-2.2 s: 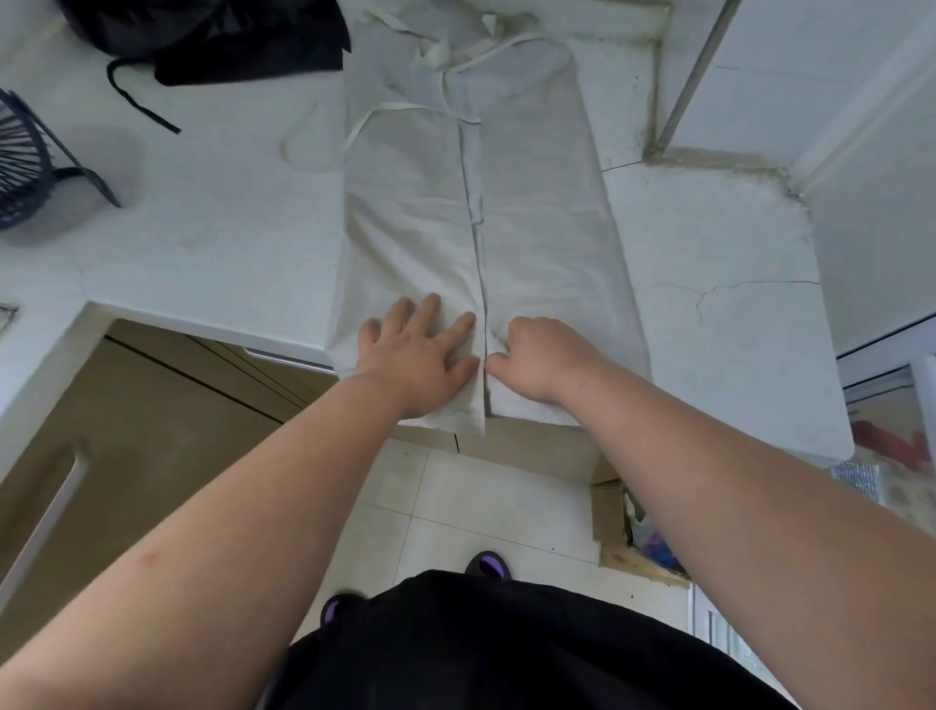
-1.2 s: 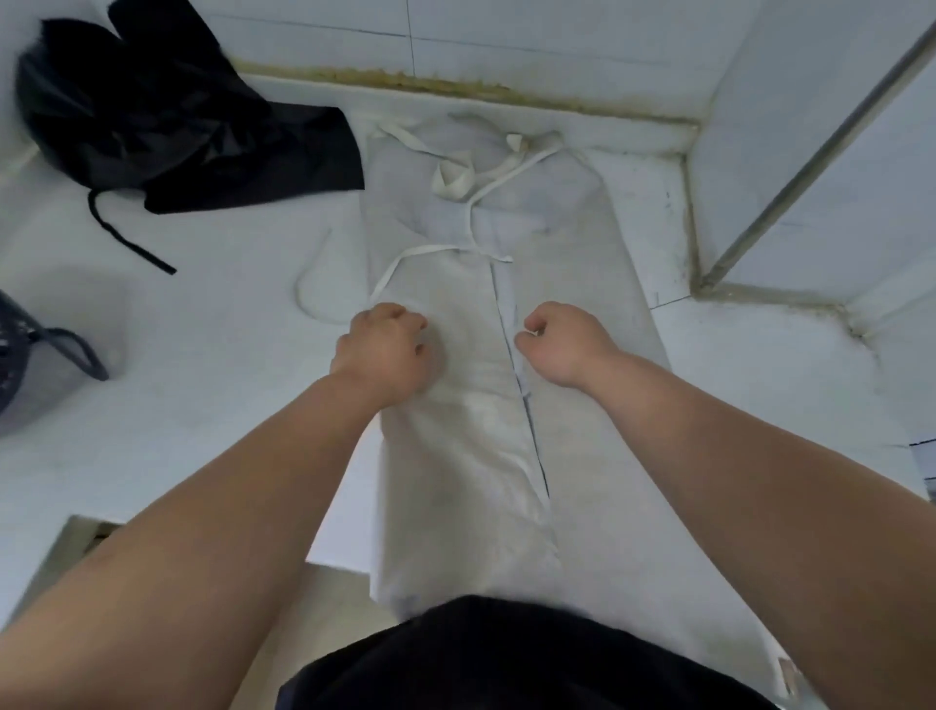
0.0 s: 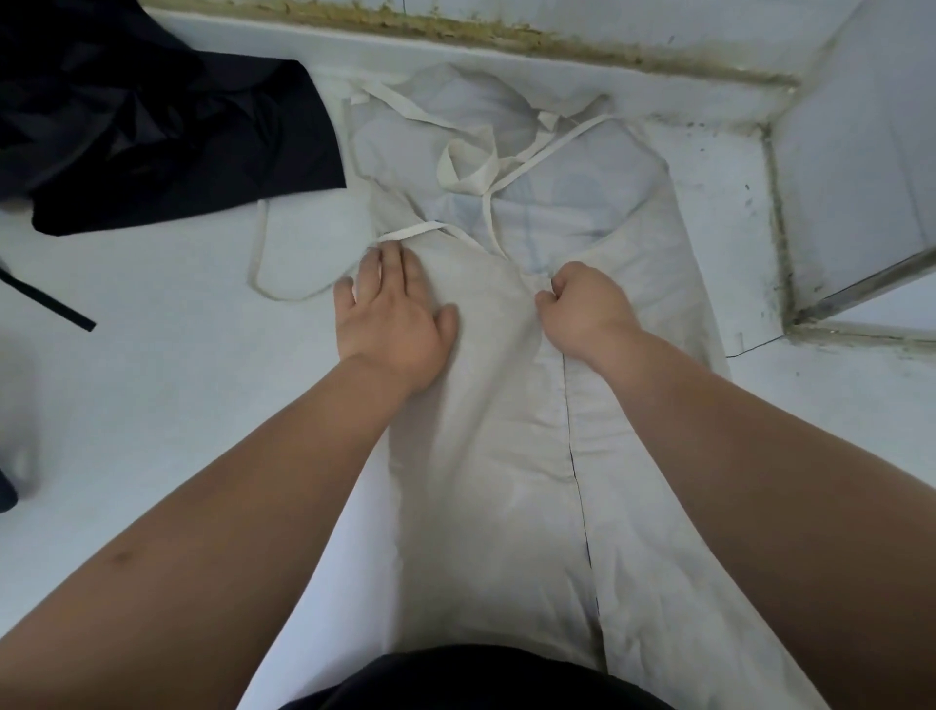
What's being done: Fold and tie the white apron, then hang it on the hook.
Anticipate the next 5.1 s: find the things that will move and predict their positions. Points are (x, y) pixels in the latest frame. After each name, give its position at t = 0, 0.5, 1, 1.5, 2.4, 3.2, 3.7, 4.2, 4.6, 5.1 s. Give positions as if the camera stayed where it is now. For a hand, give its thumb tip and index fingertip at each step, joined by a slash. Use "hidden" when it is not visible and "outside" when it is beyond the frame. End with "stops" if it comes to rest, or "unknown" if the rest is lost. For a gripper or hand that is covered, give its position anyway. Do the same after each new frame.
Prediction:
white apron: (534, 366) (532, 366) (529, 344) (514, 340) (523, 288) (532, 317) (545, 339) (545, 333) (552, 344) (556, 352)
left hand: (447, 299)/(402, 243) (358, 219)/(362, 172) (386, 162)/(397, 173) (362, 129)/(366, 126) (383, 68)/(381, 50) (446, 158)/(446, 115) (494, 274)/(479, 233) (470, 279)/(472, 269) (491, 270)/(482, 241) (522, 255)/(516, 234)
right hand: (545, 286)/(551, 293) (534, 272)/(543, 274) (518, 257)/(530, 266) (510, 255)/(517, 265) (599, 39)/(588, 56) (556, 146)/(560, 140) (522, 262)/(523, 244) (512, 258)/(483, 236) (612, 150)/(599, 124) (581, 251)/(578, 212)

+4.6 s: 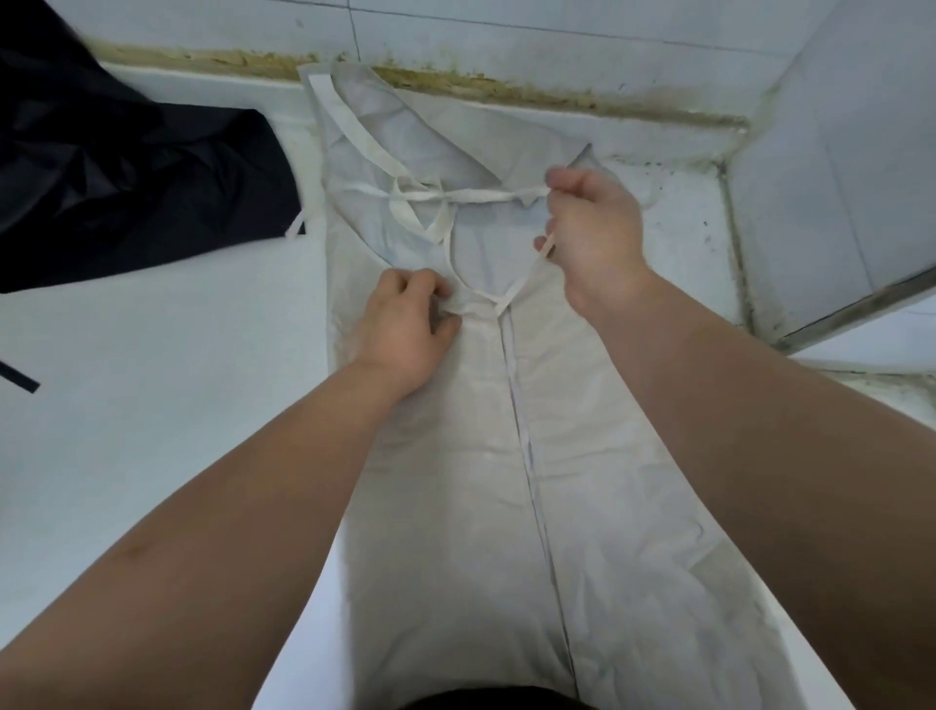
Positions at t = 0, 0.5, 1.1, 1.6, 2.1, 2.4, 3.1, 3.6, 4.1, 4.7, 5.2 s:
white apron: (515, 388) (521, 394) (513, 384) (515, 379) (514, 379) (517, 379) (516, 389) (523, 409) (523, 442) (534, 480) (528, 518)
left hand: (452, 314)/(443, 284) (484, 298)/(478, 276) (216, 327)/(208, 313) (477, 303)/(468, 278) (478, 285)/(466, 283) (481, 266)/(465, 266) (500, 347)/(488, 303) (511, 357)/(497, 307) (426, 488)/(403, 430) (393, 535)/(406, 492) (371, 588)/(369, 506)
right hand: (562, 198)/(548, 173) (540, 294)/(538, 254) (525, 280)/(541, 282) (519, 293)/(513, 266) (502, 327)/(514, 263) (508, 320)/(510, 268) (510, 364)/(536, 355) (507, 421)/(524, 403) (514, 440)/(523, 402) (516, 524)/(528, 489) (427, 652)/(450, 541)

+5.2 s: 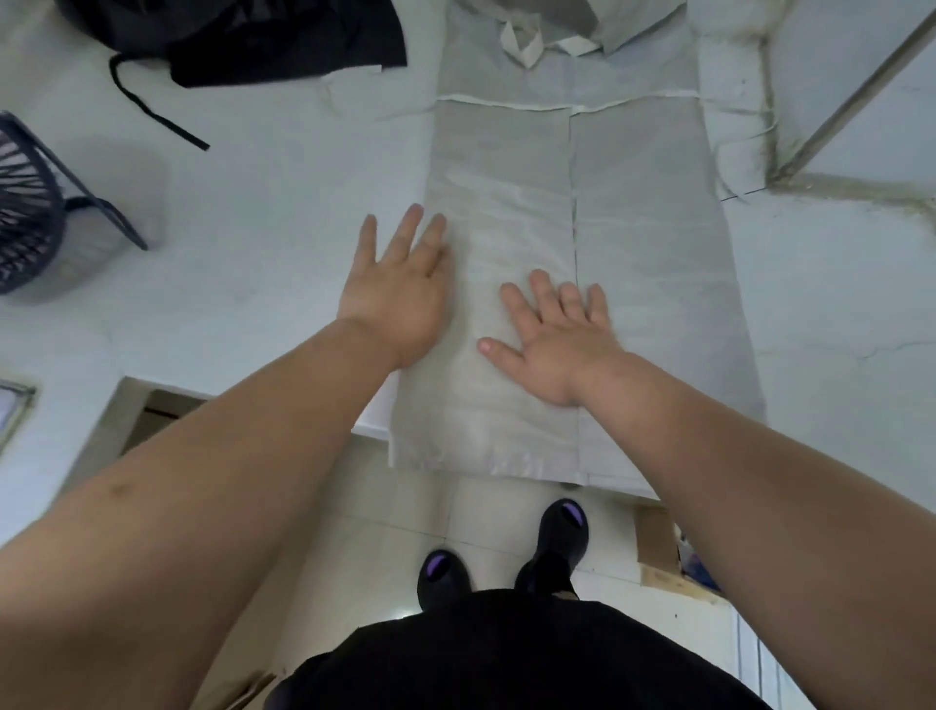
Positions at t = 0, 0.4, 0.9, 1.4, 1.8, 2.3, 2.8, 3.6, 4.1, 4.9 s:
white apron: (570, 242) (552, 237) (551, 242) (553, 244) (553, 246) (549, 249) (548, 253) (553, 261) (553, 249) (551, 218)
left hand: (444, 285)/(446, 236) (453, 321)/(444, 267) (495, 353)/(474, 290) (529, 436)/(520, 381) (488, 452)/(515, 388) (484, 451)/(509, 404) (467, 394)/(469, 360) (338, 372)/(371, 366) (368, 363)/(366, 382) (356, 330)/(338, 336)
right hand: (482, 337)/(503, 281) (498, 340)/(514, 291) (553, 351)/(578, 307) (537, 396)/(549, 389) (526, 444)/(525, 425) (541, 423)/(534, 432) (601, 401)/(578, 372) (709, 427)/(688, 392) (685, 424)/(683, 440) (708, 406)/(708, 417)

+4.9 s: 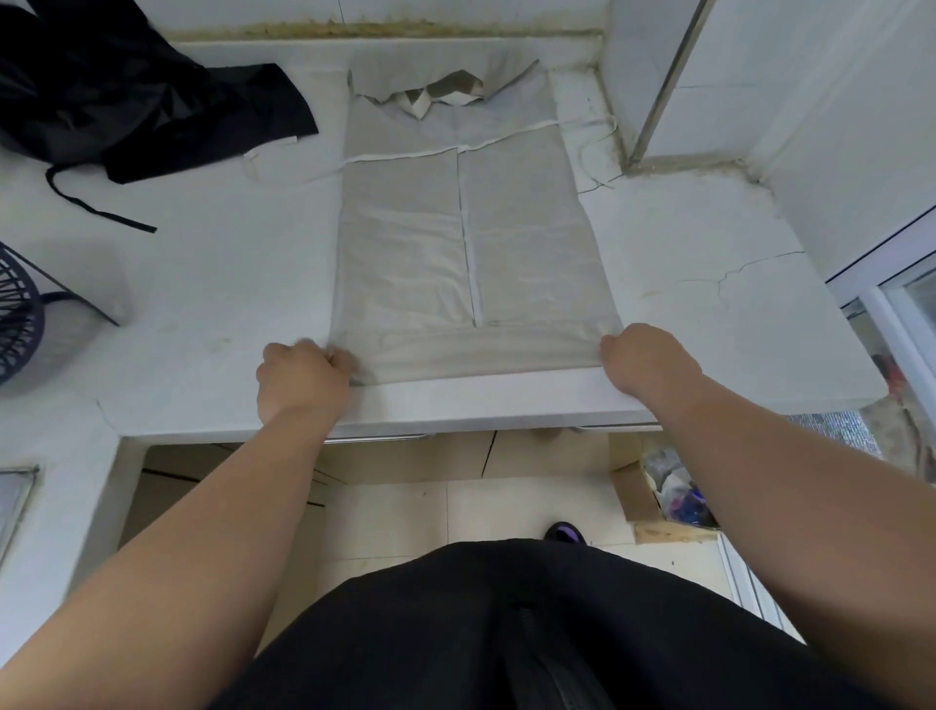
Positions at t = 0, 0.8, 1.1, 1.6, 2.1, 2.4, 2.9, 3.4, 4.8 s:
white apron: (465, 227) (465, 223) (463, 204) (466, 195) (465, 186) (465, 183) (467, 177) (462, 161) (455, 133)
left hand: (328, 351)/(313, 363) (420, 386)/(406, 330) (366, 334)/(378, 338) (354, 284)/(342, 309) (473, 312)/(466, 276) (444, 329)/(419, 273) (414, 295)/(418, 273) (401, 243)/(377, 269) (417, 203)/(405, 219)
right hand: (621, 343)/(626, 353) (528, 359)/(525, 331) (530, 322)/(557, 335) (584, 292)/(591, 295) (493, 319)/(498, 278) (515, 295)/(524, 276) (517, 306)/(532, 288) (542, 254)/(549, 262) (510, 205)/(533, 213)

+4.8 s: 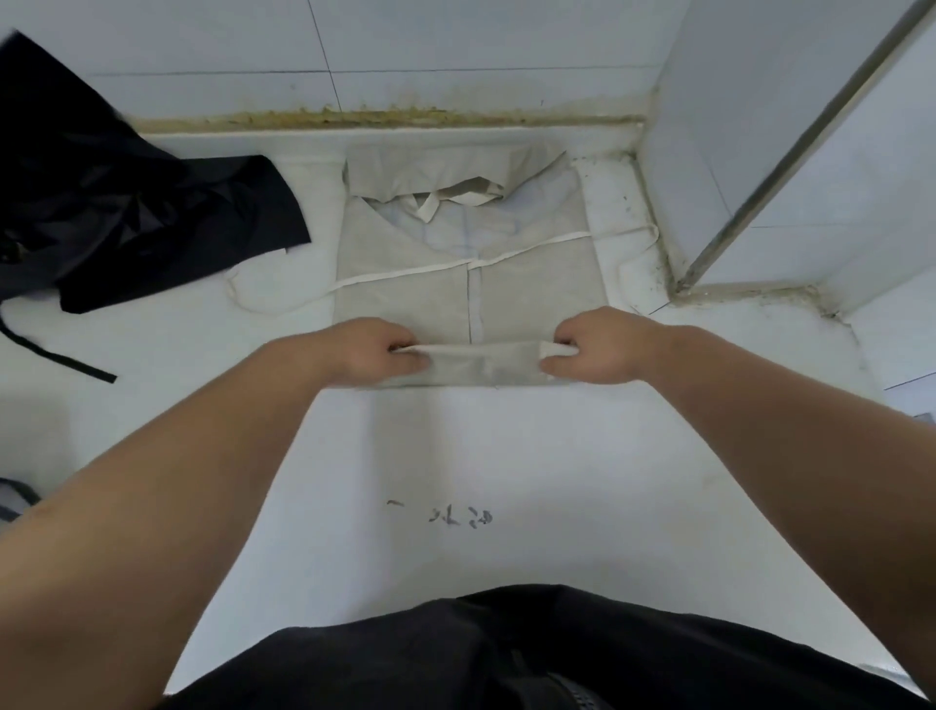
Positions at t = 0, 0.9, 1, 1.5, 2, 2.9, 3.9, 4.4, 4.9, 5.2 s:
white apron: (471, 271) (464, 268) (465, 263) (464, 261) (467, 263) (463, 316) (449, 326) (446, 325) (445, 293) (451, 303)
left hand: (425, 356)/(411, 364) (438, 392)/(409, 321) (421, 386)/(406, 329) (396, 304)/(372, 294) (386, 338)/(387, 324) (400, 400)/(401, 385) (421, 397)/(411, 347) (371, 331)/(347, 274) (340, 155)/(298, 123) (374, 266)/(365, 239)
right hand: (537, 359)/(564, 361) (504, 365)/(523, 329) (504, 354)/(532, 341) (522, 320)/(512, 291) (495, 362)/(515, 299) (519, 416)/(521, 371) (482, 392)/(491, 343) (478, 292)/(523, 239) (493, 119)/(504, 102) (443, 297)/(427, 236)

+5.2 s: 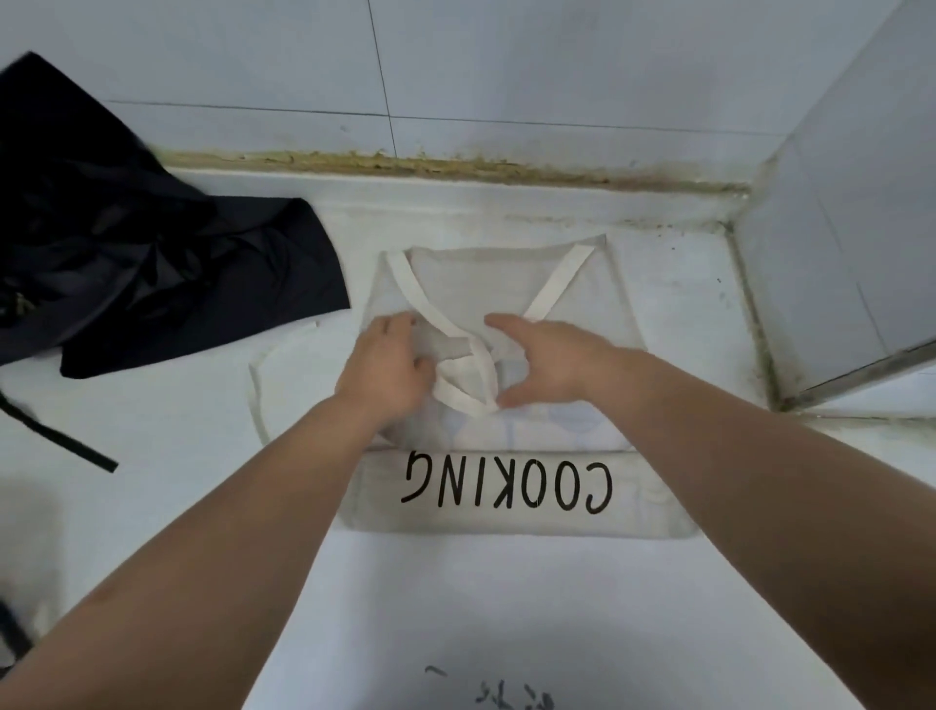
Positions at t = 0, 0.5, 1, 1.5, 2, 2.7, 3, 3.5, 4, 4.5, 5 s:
white apron: (509, 398) (520, 495) (530, 597) (512, 590) (520, 595) (533, 650) (522, 652) (515, 607) (507, 558) (506, 524) (509, 485)
left hand: (422, 347)/(412, 310) (453, 466)/(428, 398) (452, 529)/(425, 498) (453, 339)/(414, 284) (458, 494)/(465, 455) outside/(532, 697) outside/(501, 709) outside/(443, 695) outside/(479, 583) (442, 597)/(450, 565) (480, 518)/(478, 474)
right hand: (502, 396)/(486, 315) (506, 387)/(531, 411) (547, 422)/(541, 387) (543, 499)/(548, 475) (515, 530)/(536, 469) outside/(568, 691) outside/(594, 708) outside/(621, 689) (564, 673)/(566, 558) (566, 595)/(609, 577) (554, 509)/(550, 448)

